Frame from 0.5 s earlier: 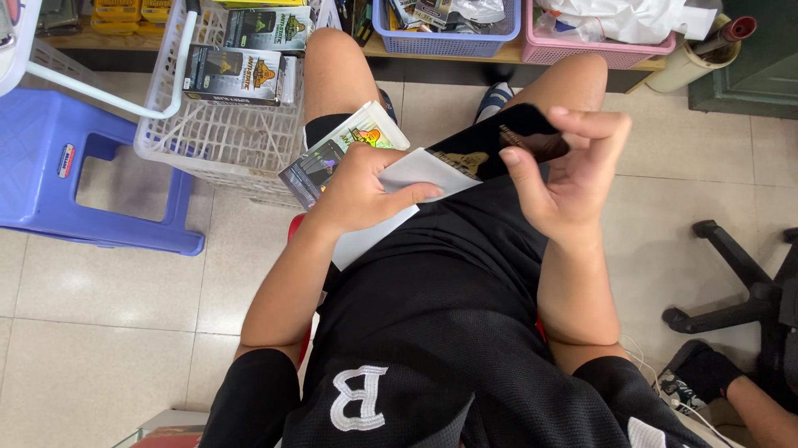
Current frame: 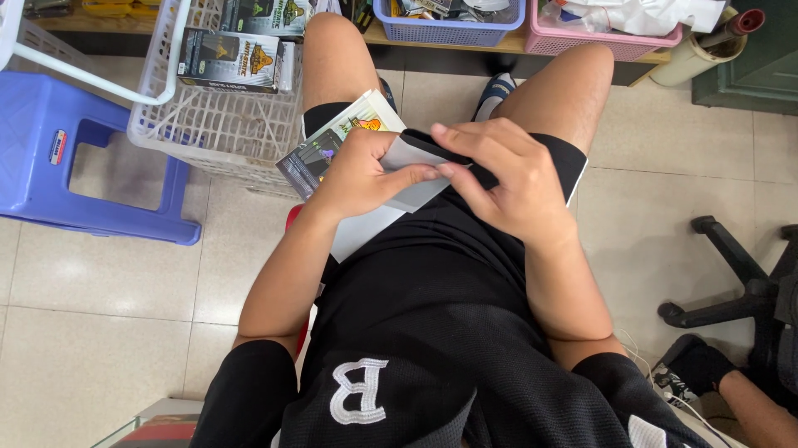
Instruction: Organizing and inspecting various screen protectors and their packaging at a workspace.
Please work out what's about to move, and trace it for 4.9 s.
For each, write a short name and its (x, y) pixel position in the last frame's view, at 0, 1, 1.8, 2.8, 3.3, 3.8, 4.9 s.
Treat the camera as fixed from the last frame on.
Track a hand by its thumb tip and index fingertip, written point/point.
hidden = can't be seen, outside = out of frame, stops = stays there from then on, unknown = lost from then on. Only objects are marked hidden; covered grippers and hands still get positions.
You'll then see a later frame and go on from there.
black glass screen protector: (436, 147) (468, 99) (479, 103) (468, 119) hidden hidden hidden
translucent white sleeve: (411, 154) (469, 97) (486, 99) (474, 115) hidden hidden hidden
printed screen protector package: (334, 143) (372, 135) (381, 117) (398, 134) (389, 117) (365, 132) (343, 151)
translucent white sleeve: (367, 228) (367, 228) (367, 228) (367, 228) (367, 228) (375, 196) (436, 169)
left hand: (433, 178)/(432, 163) (386, 173)/(369, 90) (410, 162)/(377, 97) (423, 170)/(407, 79) (409, 158)/(386, 65) (384, 167)/(358, 90) (438, 208)/(470, 171)
right hand: (443, 169)/(441, 134) (517, 103)/(536, 98) (537, 108)/(573, 99) (508, 125)/(528, 93) (434, 178)/(446, 153) (409, 184)/(407, 174) (480, 176)/(479, 164)

